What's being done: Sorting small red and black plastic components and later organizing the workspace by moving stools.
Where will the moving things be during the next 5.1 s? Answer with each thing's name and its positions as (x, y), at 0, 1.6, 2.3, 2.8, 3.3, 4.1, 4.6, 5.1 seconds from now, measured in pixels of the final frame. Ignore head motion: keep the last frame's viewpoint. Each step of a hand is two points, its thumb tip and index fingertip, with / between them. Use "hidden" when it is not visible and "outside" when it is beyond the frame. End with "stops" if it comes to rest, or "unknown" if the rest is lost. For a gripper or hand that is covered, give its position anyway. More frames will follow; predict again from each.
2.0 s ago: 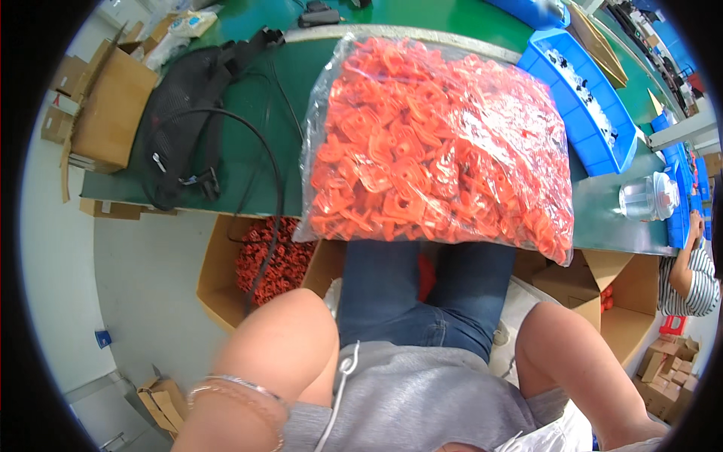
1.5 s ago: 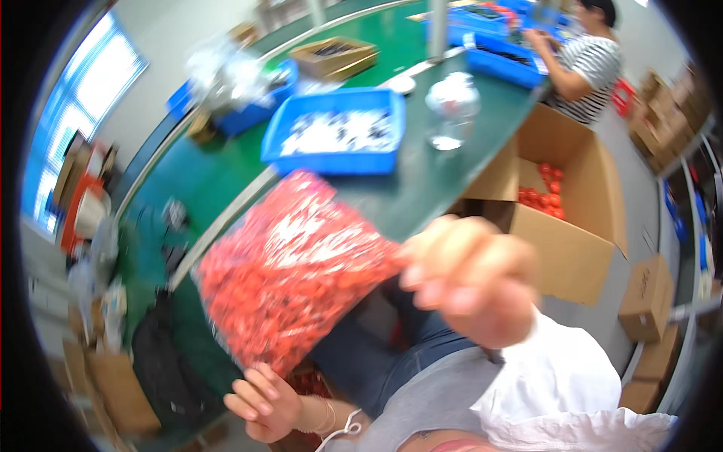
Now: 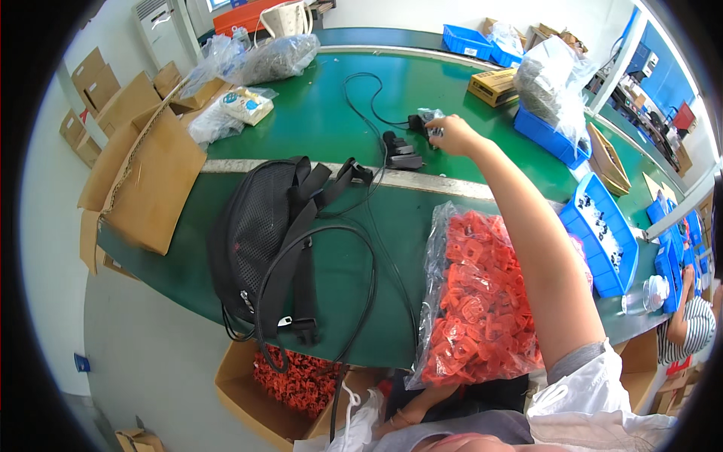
black wrist camera with plastic-wrapped strap: (427, 127) hidden hidden (672, 393) (668, 390) (607, 412) (576, 398) (563, 393)
left hand: (460, 371)/(462, 367) (466, 362)/(473, 360) (482, 388)/(485, 386) outside outside (546, 433)/(558, 432) (555, 418)/(553, 400) (549, 411)/(551, 403)

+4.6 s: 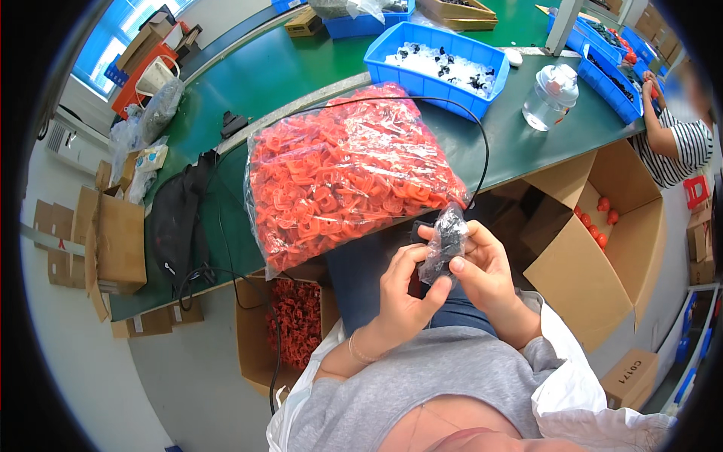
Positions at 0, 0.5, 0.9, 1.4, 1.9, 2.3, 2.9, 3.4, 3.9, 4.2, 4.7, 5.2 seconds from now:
black wrist camera with plastic-wrapped strap: (444, 243) (424, 242) (435, 244) (431, 241) (436, 236) (427, 234) (455, 237) (474, 261) (496, 272) (492, 280) (496, 283) (496, 296)
left hand: (448, 279)/(436, 256) (424, 269)/(422, 259) (428, 275)/(423, 264) (424, 269)/(419, 257) (419, 253)/(412, 235) (421, 259)/(418, 254) (441, 261)/(432, 255) (453, 279)/(463, 273) (471, 286)/(479, 279) (472, 293)/(476, 288) (475, 300)/(481, 295) (469, 306)/(476, 301)
right hand: (457, 262)/(447, 233) (439, 260)/(415, 237) (415, 275)/(409, 214) (419, 265)/(415, 209) (417, 251)/(440, 182) (413, 258)/(401, 206) (424, 244)/(498, 165) (435, 164)/(495, 115) (454, 140)/(456, 116) (472, 135)/(462, 125) (444, 165)/(439, 149) (522, 132)/(519, 115)

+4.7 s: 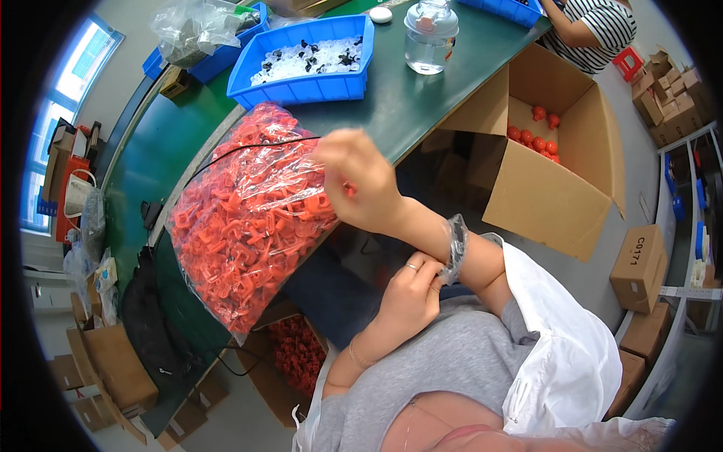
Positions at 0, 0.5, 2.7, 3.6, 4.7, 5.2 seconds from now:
black wrist camera with plastic-wrapped strap: (451, 251) (457, 263) (439, 247) (442, 248) (441, 236) (447, 238)
left hand: (437, 276)/(440, 269) (434, 284)/(438, 278) (427, 261)/(409, 245) (436, 259)/(425, 251) (418, 246)/(403, 229) (439, 240)/(433, 238)
right hand: (331, 168)/(317, 156) (400, 90)/(387, 75) (360, 123)/(355, 121) (336, 135)/(329, 135) (352, 122)/(349, 119) (348, 128)/(344, 126)

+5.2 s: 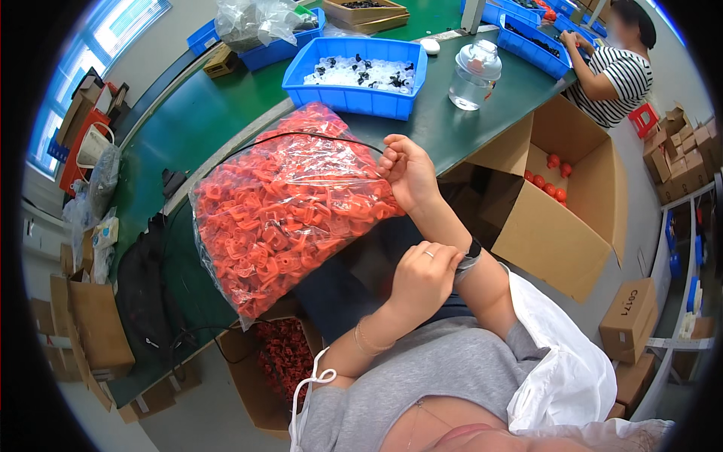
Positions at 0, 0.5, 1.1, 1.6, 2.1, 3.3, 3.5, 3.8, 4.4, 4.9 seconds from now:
black wrist camera with plastic-wrapped strap: (467, 255) (470, 259) (472, 251) (468, 250) (463, 252) (534, 288) (512, 293) (490, 303) (481, 304) (471, 309)
black wrist camera with plain strap: (173, 181) (173, 181) (173, 181) (173, 181) (168, 183) (382, 281) (386, 288) (392, 271) (379, 269) (382, 286)
left hand: (459, 257)/(454, 254) (461, 247)/(445, 245) (158, 217)/(153, 222) (190, 213)/(185, 207) (182, 177)/(159, 181) (365, 285)/(375, 271) (387, 301)/(382, 281) (407, 288)/(401, 271) (380, 277)/(387, 269) (369, 294)/(372, 279)
right hand: (393, 142)/(389, 140) (403, 139)/(397, 137) (403, 160)/(398, 158) (410, 161)/(405, 160) (408, 166)/(404, 165) (436, 221)/(396, 206) (428, 209)/(407, 185) (397, 266)/(389, 253) (392, 290)/(388, 259) (387, 291)/(387, 283)

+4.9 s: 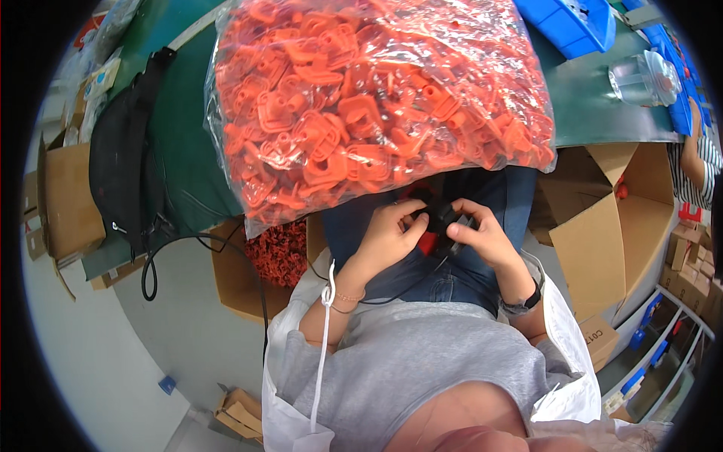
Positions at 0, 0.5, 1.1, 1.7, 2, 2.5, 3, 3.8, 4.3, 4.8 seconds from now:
black wrist camera with plastic-wrapped strap: (523, 298) (514, 301) (516, 294) (507, 295) (506, 292) (508, 278) (502, 277) (500, 286) (488, 293) (491, 287)
black wrist camera with plain strap: (441, 219) (450, 222) (418, 241) (399, 212) (388, 214) (392, 247) (391, 231) (394, 241) (368, 275) (371, 276)
left hand: (419, 220)/(429, 203) (412, 236)/(415, 232) (427, 249)/(435, 230) (417, 221)/(409, 189) (408, 220)/(405, 195) (417, 255)/(414, 235) (332, 233)/(363, 174) (402, 221)/(384, 165) (403, 188)/(402, 171) (413, 177)/(421, 180)
right hand: (445, 230)/(444, 216) (461, 197)/(442, 217) (440, 203)/(430, 235) (410, 249)/(417, 228) (406, 253)/(410, 237) (397, 225)/(386, 231) (395, 249)/(385, 207) (399, 262)/(409, 254) (377, 298)/(387, 280) (381, 292)/(379, 275)

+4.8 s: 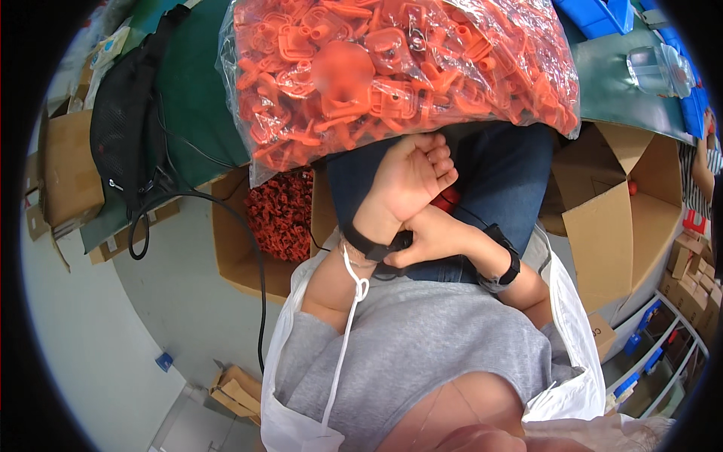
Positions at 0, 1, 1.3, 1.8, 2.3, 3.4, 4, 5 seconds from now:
black wrist camera with plastic-wrapped strap: (504, 262) (517, 257) (503, 240) (482, 244) (491, 226) (487, 220) (471, 214) (462, 219)
black wrist camera with plain strap: (378, 243) (360, 276) (386, 275) (383, 264) (382, 272) stops
left hand: (428, 140)/(436, 144) (435, 195)/(425, 164) (494, 246)/(484, 195) (476, 277)/(486, 203) (484, 247)/(478, 220) (472, 225)/(464, 198) (461, 218)/(448, 196) (450, 221)/(437, 200)
right hand: (389, 260)/(386, 243) (439, 143)/(429, 153) (446, 102)/(437, 101) (443, 99)/(436, 102) (448, 106)/(451, 91) (442, 98)/(437, 99) (456, 170)/(445, 152) (461, 225)/(443, 190)

